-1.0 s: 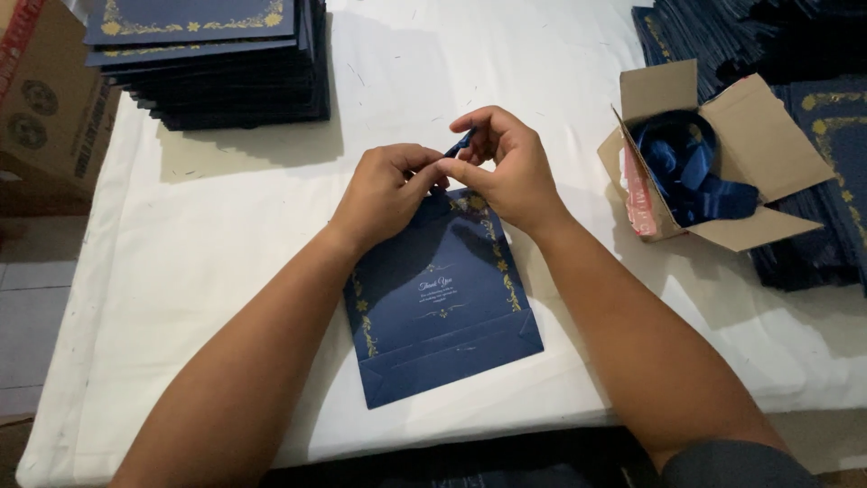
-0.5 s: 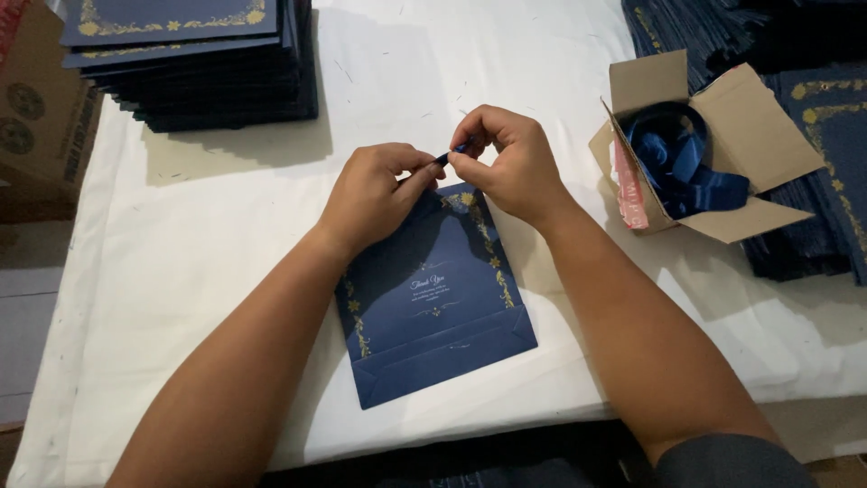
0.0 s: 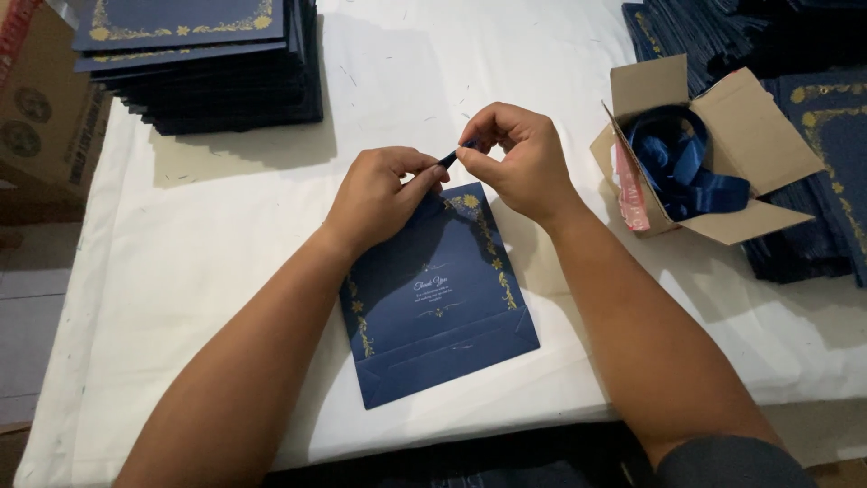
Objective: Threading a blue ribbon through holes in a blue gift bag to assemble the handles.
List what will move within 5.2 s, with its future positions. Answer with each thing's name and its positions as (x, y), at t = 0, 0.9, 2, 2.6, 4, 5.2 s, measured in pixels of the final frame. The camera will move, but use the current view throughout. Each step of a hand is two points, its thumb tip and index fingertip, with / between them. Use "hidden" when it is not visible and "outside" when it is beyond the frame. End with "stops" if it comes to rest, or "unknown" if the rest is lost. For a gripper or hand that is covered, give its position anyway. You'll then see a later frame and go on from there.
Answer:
navy gift bag with gold floral border: (433, 294) (432, 294) (465, 282) (551, 363) (548, 389) (500, 151)
blue satin ribbon: (450, 159) (449, 154) (505, 121) (673, 322) (552, 436) (499, 78)
left hand: (437, 167)/(448, 170) (438, 169)/(449, 180) (419, 205)/(420, 198) (452, 423)/(465, 407) (497, 465)/(436, 446) (474, 228)/(441, 144)
right hand: (459, 153)/(460, 143) (473, 119)/(469, 129) (533, 88)/(528, 92) (716, 249)/(838, 211) outside/(668, 397) (555, 176)/(544, 240)

